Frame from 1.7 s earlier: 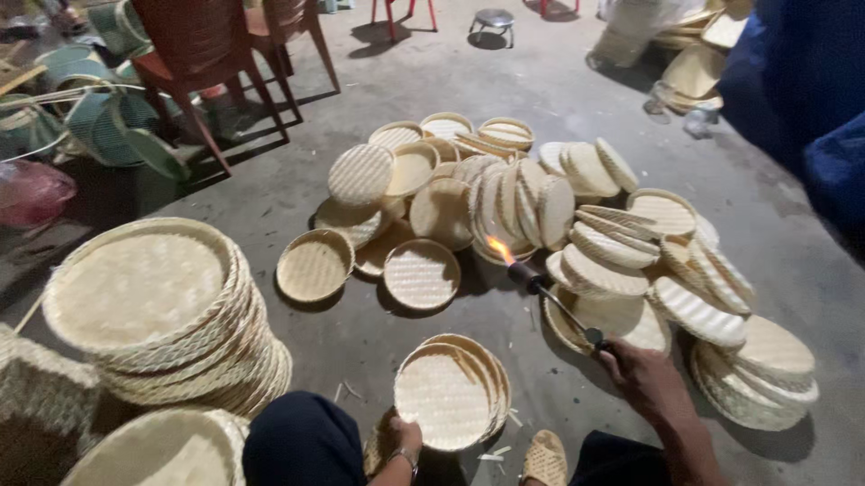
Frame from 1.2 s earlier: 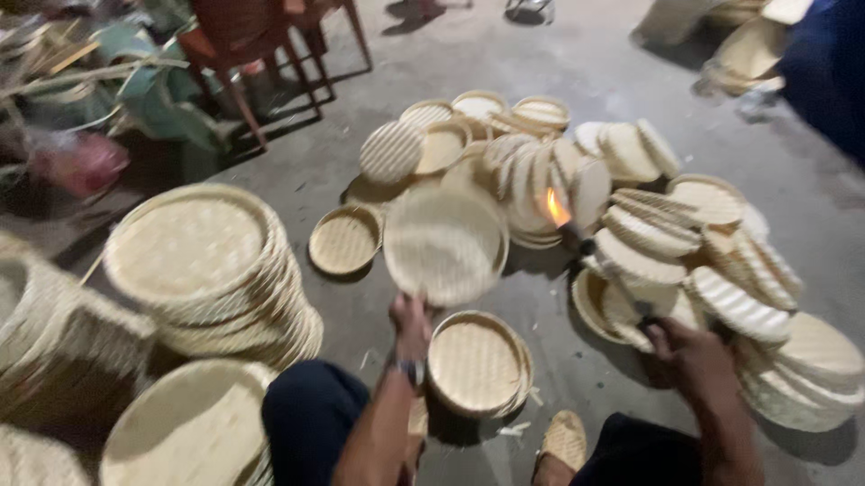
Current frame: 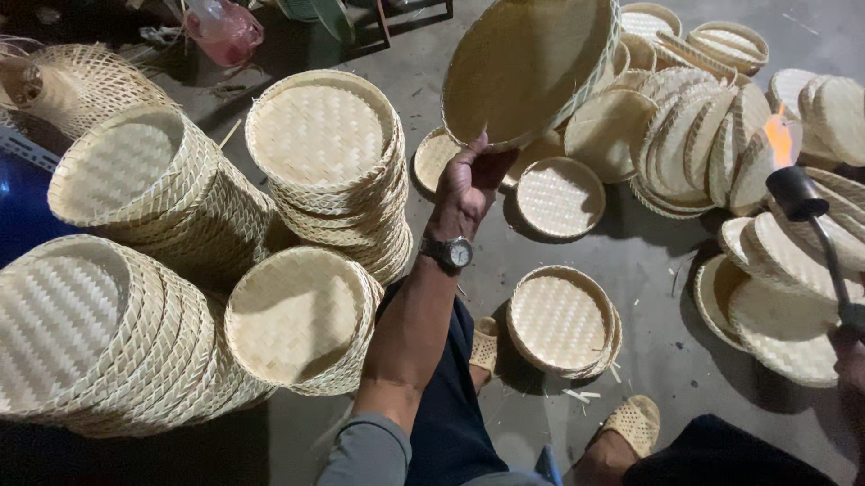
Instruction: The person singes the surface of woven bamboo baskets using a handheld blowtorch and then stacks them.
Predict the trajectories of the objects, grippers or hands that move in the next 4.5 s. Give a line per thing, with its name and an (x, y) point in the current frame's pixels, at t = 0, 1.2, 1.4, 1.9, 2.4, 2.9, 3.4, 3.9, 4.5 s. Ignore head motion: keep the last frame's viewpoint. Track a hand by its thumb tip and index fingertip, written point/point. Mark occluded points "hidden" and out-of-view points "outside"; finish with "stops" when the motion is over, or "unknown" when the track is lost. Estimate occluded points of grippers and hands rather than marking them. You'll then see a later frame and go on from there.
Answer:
round woven bamboo basket: (530, 65) (514, 80) (514, 79) (516, 78) (519, 77) stops
right hand: (822, 324)/(822, 323) (835, 347)/(835, 339) (835, 348)/(835, 337) (828, 348)/(829, 338) (834, 348)/(831, 341) (834, 344)/(836, 336) (842, 345)/(828, 340) (831, 342)/(834, 335) (829, 343)/(829, 336)

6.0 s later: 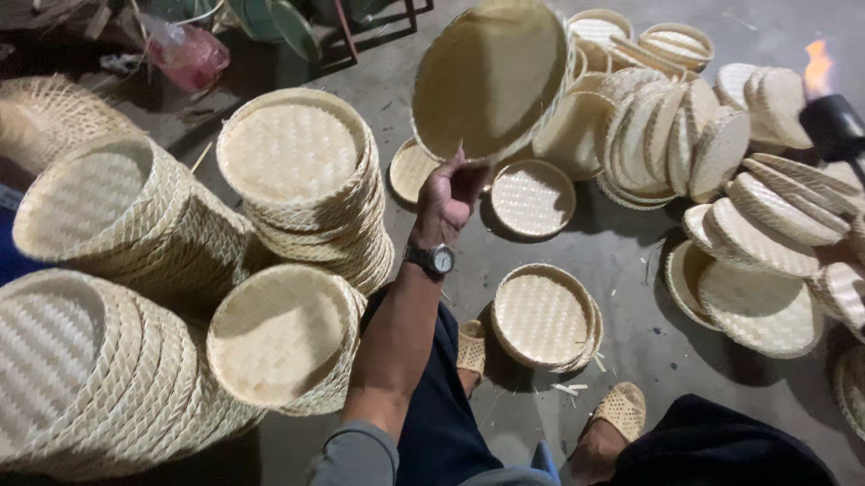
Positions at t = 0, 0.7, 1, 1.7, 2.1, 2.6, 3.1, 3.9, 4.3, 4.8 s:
handheld gas blowtorch: (845, 146) (675, 230) (683, 224) (716, 234) (723, 242) (738, 229) (713, 242) (725, 214) (670, 237) (793, 188)
round woven bamboo basket: (492, 81) (517, 91) (527, 92) (546, 122) (553, 142) (561, 153) (559, 175) (569, 209) (581, 199) (620, 198)
left hand: (460, 146)/(469, 143) (490, 166)/(487, 157) (492, 168)/(488, 163) (490, 165)/(490, 163) (491, 168)/(491, 165) (497, 169)/(488, 170) (503, 166)/(491, 163) (518, 191)/(512, 186) (522, 197)/(523, 191) (556, 242)/(562, 236)
right hand: (831, 293)/(843, 282) (722, 314)/(741, 281) (732, 306)/(749, 293) (765, 309)/(765, 301) (773, 309)/(770, 307) (783, 299)/(780, 298) (762, 308)/(755, 295) (757, 288)/(747, 275) (712, 304)/(710, 290) (779, 277)/(797, 263)

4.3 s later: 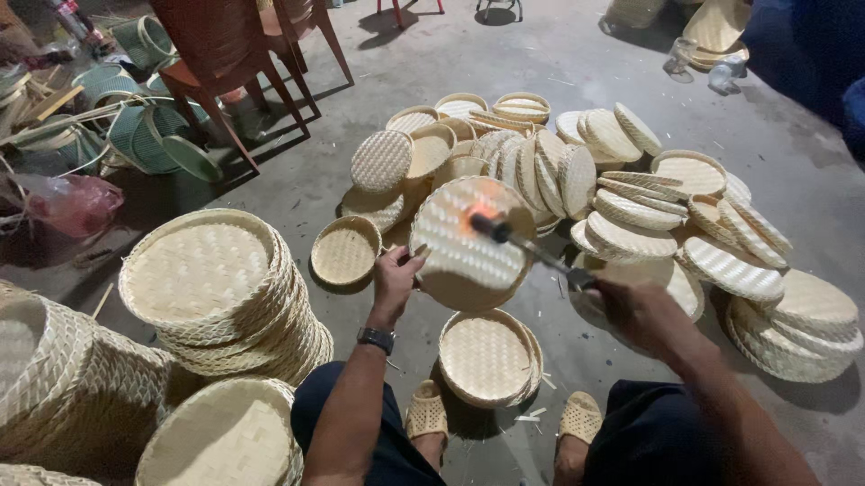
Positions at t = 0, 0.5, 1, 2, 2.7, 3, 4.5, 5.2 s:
handheld gas blowtorch: (541, 254) (602, 196) (634, 182) (539, 283) (536, 291) (546, 278) (568, 271) (565, 297)
round woven bamboo basket: (472, 243) (499, 234) (558, 278) (484, 253) (413, 211) (414, 218) (450, 264) (424, 263)
left hand: (424, 254)/(424, 249) (462, 283)/(467, 277) (536, 347)/(531, 331) (423, 266)/(425, 261) (374, 266)/(364, 255) (374, 269)/(365, 256) (410, 240)/(411, 228) (430, 248)/(436, 225)
right hand: (586, 297)/(583, 287) (619, 262)/(628, 248) (642, 258)/(651, 248) (594, 323)/(596, 315) (584, 332)/(589, 327) (597, 320)/(600, 312) (610, 319)/(606, 314) (614, 342)/(607, 337)

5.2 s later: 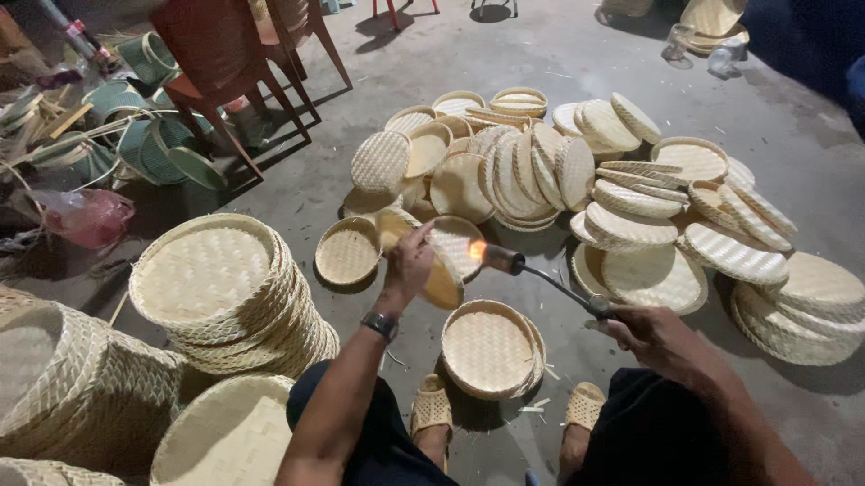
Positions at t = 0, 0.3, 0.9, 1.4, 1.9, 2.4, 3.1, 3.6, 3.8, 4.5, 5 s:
handheld gas blowtorch: (558, 285) (541, 273) (555, 262) (556, 255) (542, 275) (576, 274) (571, 253) (515, 305) (532, 299) (587, 271) (582, 287)
round woven bamboo basket: (420, 258) (451, 268) (454, 277) (459, 267) (459, 264) (447, 253) (456, 264) (435, 249) (420, 242) (433, 242) (439, 248)
left hand: (425, 243)/(430, 221) (430, 257)/(422, 237) (411, 261)/(422, 257) (404, 260)/(417, 254) (397, 261)/(411, 255) (381, 260)/(387, 251) (399, 262)/(413, 257) (384, 262)/(395, 248) (367, 264)/(376, 251) (365, 257)/(370, 244) (372, 254)/(384, 243)
right hand: (606, 327)/(600, 322) (590, 311)/(580, 308) (588, 293)/(583, 291) (596, 299)/(588, 291) (598, 316)/(587, 308) (624, 321)/(620, 315) (612, 297)/(604, 288) (568, 335)/(565, 325) (593, 334)/(590, 329) (640, 307)/(631, 298) (632, 319)/(622, 316)

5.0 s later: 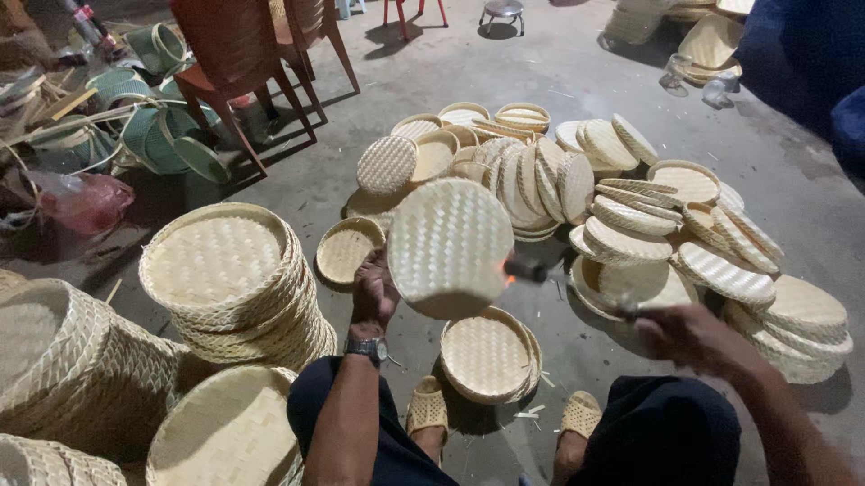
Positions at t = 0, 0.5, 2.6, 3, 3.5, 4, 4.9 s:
handheld gas blowtorch: (588, 293) (530, 279) hidden (581, 248) (595, 265) (591, 269) (586, 265)
round woven bamboo basket: (450, 248) (466, 256) (224, 419) stops
round woven bamboo basket: (487, 354) (487, 354) (487, 354) (489, 350) (486, 350) (474, 357) (455, 246)
left hand: (385, 250)/(397, 240) (424, 253)/(434, 241) (331, 384)/(318, 364) (467, 338)/(453, 334) (465, 365)/(452, 372) (457, 367)/(447, 370) (438, 288)/(428, 288)
right hand: (636, 325)/(626, 322) (594, 313)/(585, 305) unknown

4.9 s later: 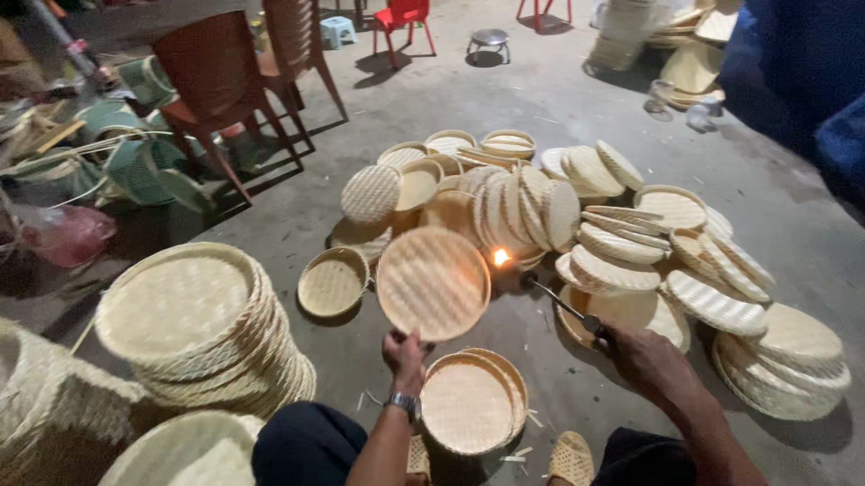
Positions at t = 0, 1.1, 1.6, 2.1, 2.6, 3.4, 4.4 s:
handheld gas blowtorch: (564, 305) (561, 314) (568, 300) (570, 298) (536, 286) (536, 288) (591, 234)
round woven bamboo basket: (432, 283) (415, 252) (430, 268) (435, 286) (467, 305) (489, 294) (534, 311)
left hand: (415, 327)/(406, 326) (381, 293)/(374, 293) (383, 287)/(376, 290) (386, 291)/(378, 291) (417, 299)/(409, 296) (439, 315)/(435, 311) (497, 374)/(496, 349)
right hand: (603, 347)/(603, 335) (605, 350)/(607, 343) (614, 340)/(616, 337) (615, 339)/(616, 338) (583, 327)/(582, 319) (588, 336)/(583, 326) (609, 302)/(616, 297)

